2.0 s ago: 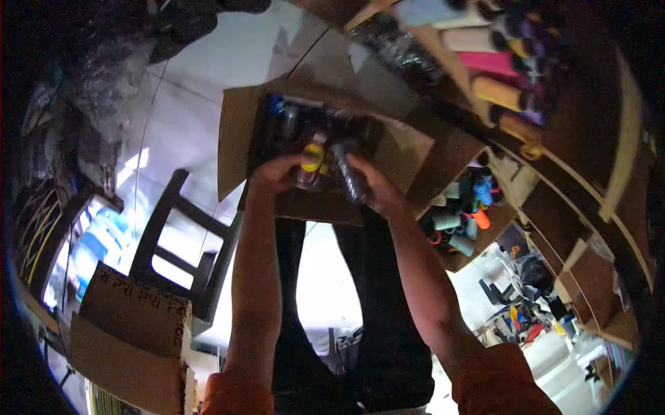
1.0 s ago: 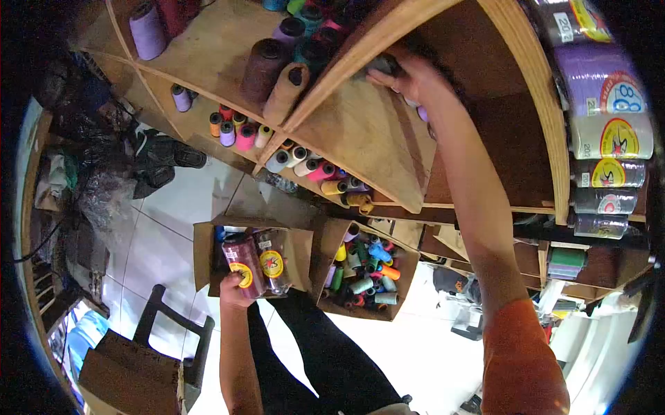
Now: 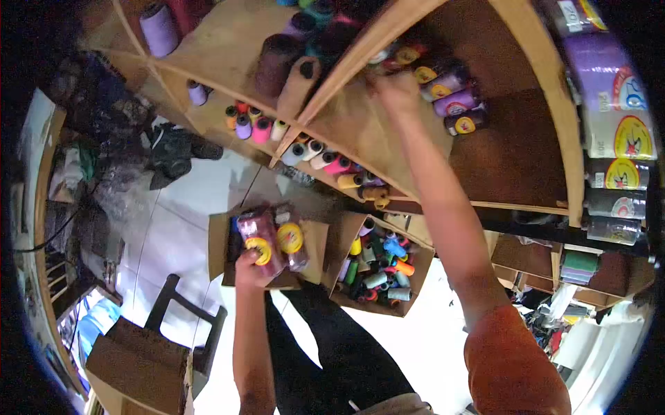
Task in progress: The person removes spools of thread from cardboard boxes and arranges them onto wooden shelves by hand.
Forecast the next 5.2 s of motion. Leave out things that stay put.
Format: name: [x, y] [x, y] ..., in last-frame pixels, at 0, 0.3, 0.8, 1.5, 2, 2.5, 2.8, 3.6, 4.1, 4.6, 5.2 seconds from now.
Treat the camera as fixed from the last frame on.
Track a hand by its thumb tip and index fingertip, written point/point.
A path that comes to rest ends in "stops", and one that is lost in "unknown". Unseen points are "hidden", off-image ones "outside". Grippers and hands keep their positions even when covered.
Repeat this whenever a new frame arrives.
dark brown thread spool with yellow label: [291, 239] [294, 196] [410, 134] [397, 68] [390, 70] stops
maroon thread spool with yellow label: [261, 243] [271, 210] [276, 224] [280, 229] [295, 211] [329, 200] [358, 164] [418, 91] hidden hidden hidden
large lavender thread spool with 88 label: hidden hidden hidden hidden hidden hidden hidden hidden [269, 224] [270, 235] [246, 257]
left hand: [253, 253]/[270, 225] [266, 224]/[281, 180] [279, 245]/[274, 178] [283, 247]/[277, 188] [274, 213]/[296, 189] [320, 231]/[299, 172] [324, 240]/[294, 173] [295, 252]/[292, 228] [256, 258]/[251, 251] stops
right hand: [364, 76]/[374, 81] [313, 231]/[328, 195] [425, 150]/[434, 119] [403, 77]/[415, 65] [386, 99]/[393, 95] [373, 204]/[354, 198] [447, 129]/[454, 103] [425, 92]/[445, 79] [283, 245]/[278, 232] [275, 240]/[275, 233] [251, 249]/[252, 242]

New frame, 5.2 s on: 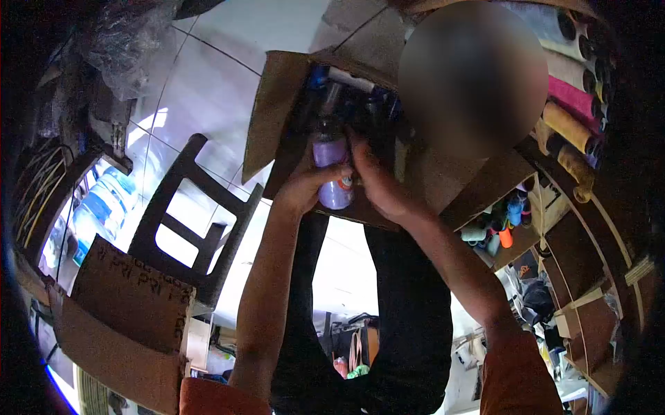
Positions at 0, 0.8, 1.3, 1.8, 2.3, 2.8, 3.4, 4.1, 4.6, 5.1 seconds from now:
large lavender thread spool with 88 label: [332, 166] [305, 169] [301, 166] [293, 177] [435, 382] hidden hidden outside hidden hidden
brown wrapped thread spool: hidden hidden [317, 142] [322, 146] [532, 273] hidden hidden [583, 348] [608, 352] hidden
pale lilac-white thread spool: [351, 80] hidden hidden [394, 175] [511, 401] hidden hidden hidden hidden hidden
light grey thread spool with yellow label: hidden [358, 106] [364, 112] [373, 120] [484, 307] hidden outside [531, 385] hidden hidden
left hand: [339, 171]/[339, 146] [307, 161]/[318, 145] [297, 163]/[312, 141] [286, 185]/[302, 147] [384, 353]/[495, 255] unknown
right hand: [347, 149]/[348, 127] [357, 107]/[363, 90] [350, 105]/[360, 78] [382, 196]/[399, 133] outside/[546, 341] unknown

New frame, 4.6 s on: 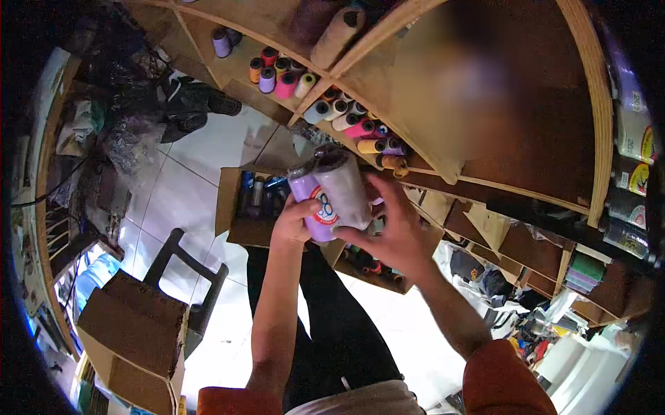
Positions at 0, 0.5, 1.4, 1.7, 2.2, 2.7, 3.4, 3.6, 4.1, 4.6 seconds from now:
large lavender thread spool with 88 label: [312, 203] [314, 200] [304, 198] [313, 194] [343, 203] [366, 225] [334, 216] [334, 215] [387, 179] [421, 84]
brown wrapped thread spool: [327, 185] [336, 175] [325, 174] [335, 170] [385, 163] [438, 162] hidden hidden hidden hidden
light grey thread spool with yellow label: [343, 190] [462, 151] hidden hidden hidden hidden hidden hidden hidden hidden
left hand: [314, 206]/[325, 175] [314, 200]/[320, 170] [303, 198]/[315, 165] [311, 196]/[328, 162] [357, 213]/[352, 160] [381, 250]/[389, 173] [354, 239]/[355, 167] [357, 233]/[358, 170] [392, 202]/[376, 166] [361, 176]/[348, 128]
right hand: [348, 221]/[367, 179] [477, 160]/[489, 139] [496, 94]/[498, 87] [486, 120]/[497, 114] [399, 182]/[403, 141] [438, 168]/[448, 145] [495, 122]/[507, 96] [495, 117]/[510, 102] [415, 181]/[419, 150] [475, 106]/[469, 71]

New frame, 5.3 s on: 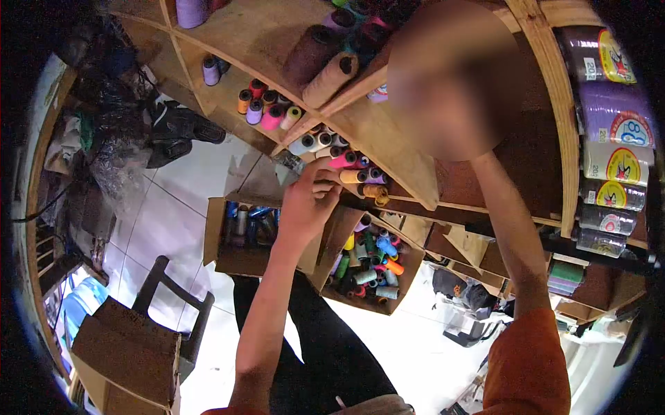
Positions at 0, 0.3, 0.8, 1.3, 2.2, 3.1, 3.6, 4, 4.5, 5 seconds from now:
large lavender thread spool with 88 label: [381, 91] [386, 87] hidden hidden hidden hidden hidden hidden hidden [395, 77]
large charcoal thread spool: hidden hidden hidden hidden hidden hidden hidden [261, 218] [281, 269] [325, 296]
blue thread spool with round label: hidden hidden hidden hidden hidden hidden hidden hidden [280, 240] [295, 252]
grey thread spool with yellow label: [242, 221] [242, 221] [242, 221] [242, 221] hidden hidden hidden hidden [268, 225] [292, 218]
blue thread spool with round label: hidden hidden hidden hidden hidden hidden hidden hidden [255, 246] [272, 259]
left hand: [339, 189]/[330, 159] [329, 199]/[321, 172] [308, 206]/[303, 183] [262, 242]/[259, 227] [241, 228]/[238, 220] [250, 223]/[237, 216] [245, 222]/[233, 214] [260, 223]/[239, 215] [250, 247]/[260, 232] [245, 262]/[304, 227]
right hand: [416, 94]/[419, 78] [412, 79]/[417, 56] [405, 77]/[419, 53] [400, 77]/[421, 62] [266, 232]/[267, 222] [264, 209]/[260, 210] [254, 203]/[251, 202] [268, 211]/[264, 211] [287, 274]/[280, 250] [342, 316]/[314, 260]

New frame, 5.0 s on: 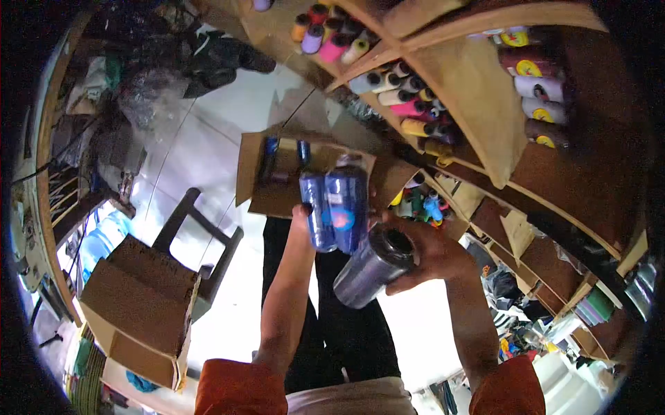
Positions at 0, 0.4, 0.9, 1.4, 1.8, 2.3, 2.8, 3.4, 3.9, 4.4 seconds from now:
large charcoal thread spool: [374, 268] [511, 192] [514, 95] [520, 87] [522, 87] [510, 51] [518, 49] [512, 51] stops
blue thread spool with round label: [347, 207] [352, 201] [343, 225] [331, 217] [331, 212] [332, 209] [344, 195] [499, 142] [526, 82] [527, 82]
grey thread spool with yellow label: [351, 166] [371, 157] [346, 174] [333, 166] [334, 161] [334, 158] [340, 141] [377, 154] [357, 160] [368, 158]
blue thread spool with round label: [317, 212] [318, 201] [310, 229] [299, 222] [298, 217] [298, 212] [308, 199] [344, 184] [328, 188] [336, 183]
left hand: [283, 212]/[361, 177] [286, 209]/[381, 158] [287, 240]/[362, 189] [270, 230]/[344, 173] [270, 226]/[344, 172] [269, 220]/[343, 162] [277, 202]/[335, 159] [336, 195]/[384, 137] [317, 198]/[368, 143] [327, 197]/[377, 142]
right hand: [391, 299]/[370, 222] [563, 187]/[512, 159] [549, 89]/[533, 90] [557, 82]/[526, 103] [547, 112]/[550, 81] [528, 58]/[540, 46] [532, 64]/[550, 62] [523, 169]/[537, 138] [544, 98]/[547, 68] [543, 103]/[548, 69]

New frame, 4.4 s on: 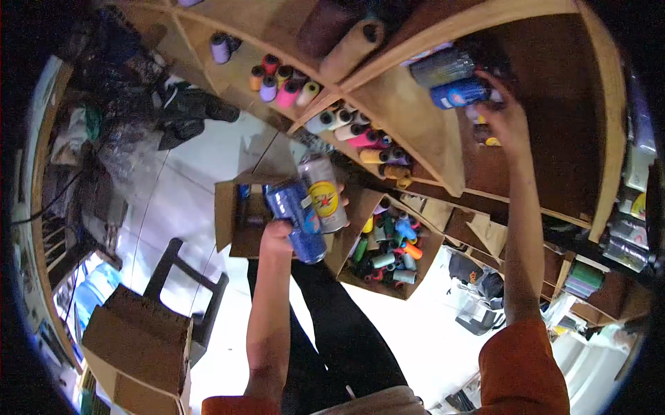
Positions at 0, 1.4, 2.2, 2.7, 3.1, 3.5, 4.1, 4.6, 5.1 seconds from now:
grey thread spool with yellow label: [323, 194] [475, 113] stops
blue thread spool with round label: [297, 220] [330, 224] [393, 206] [491, 142] [488, 134] stops
dark blue wrapped thread spool: [244, 194] [244, 194] [244, 194] [244, 194] [244, 194] [244, 194] [244, 194] [253, 206] [263, 218]
dark blue wrapped thread spool: [268, 195] [268, 195] [268, 195] [268, 195] [268, 195] [268, 195] [268, 195] [271, 205] [274, 217]
dark mauve wrapped thread spool: hidden hidden hidden hidden hidden hidden hidden [278, 204] [288, 218]
left hand: [288, 232]/[328, 179] [343, 235]/[352, 191] [363, 175]/[368, 171] [352, 172]/[342, 160] [336, 182]/[326, 169] [296, 214]/[297, 209] [254, 205]/[249, 200] [262, 184]/[256, 179] [265, 204]/[268, 209]
right hand: [477, 108]/[479, 74] [490, 113]/[500, 107] [423, 214]/[428, 190] [504, 155]/[514, 131] [497, 139]/[508, 119] [498, 158]/[505, 141] [284, 213]/[286, 209] [282, 198]/[281, 193] [286, 216]/[284, 217]

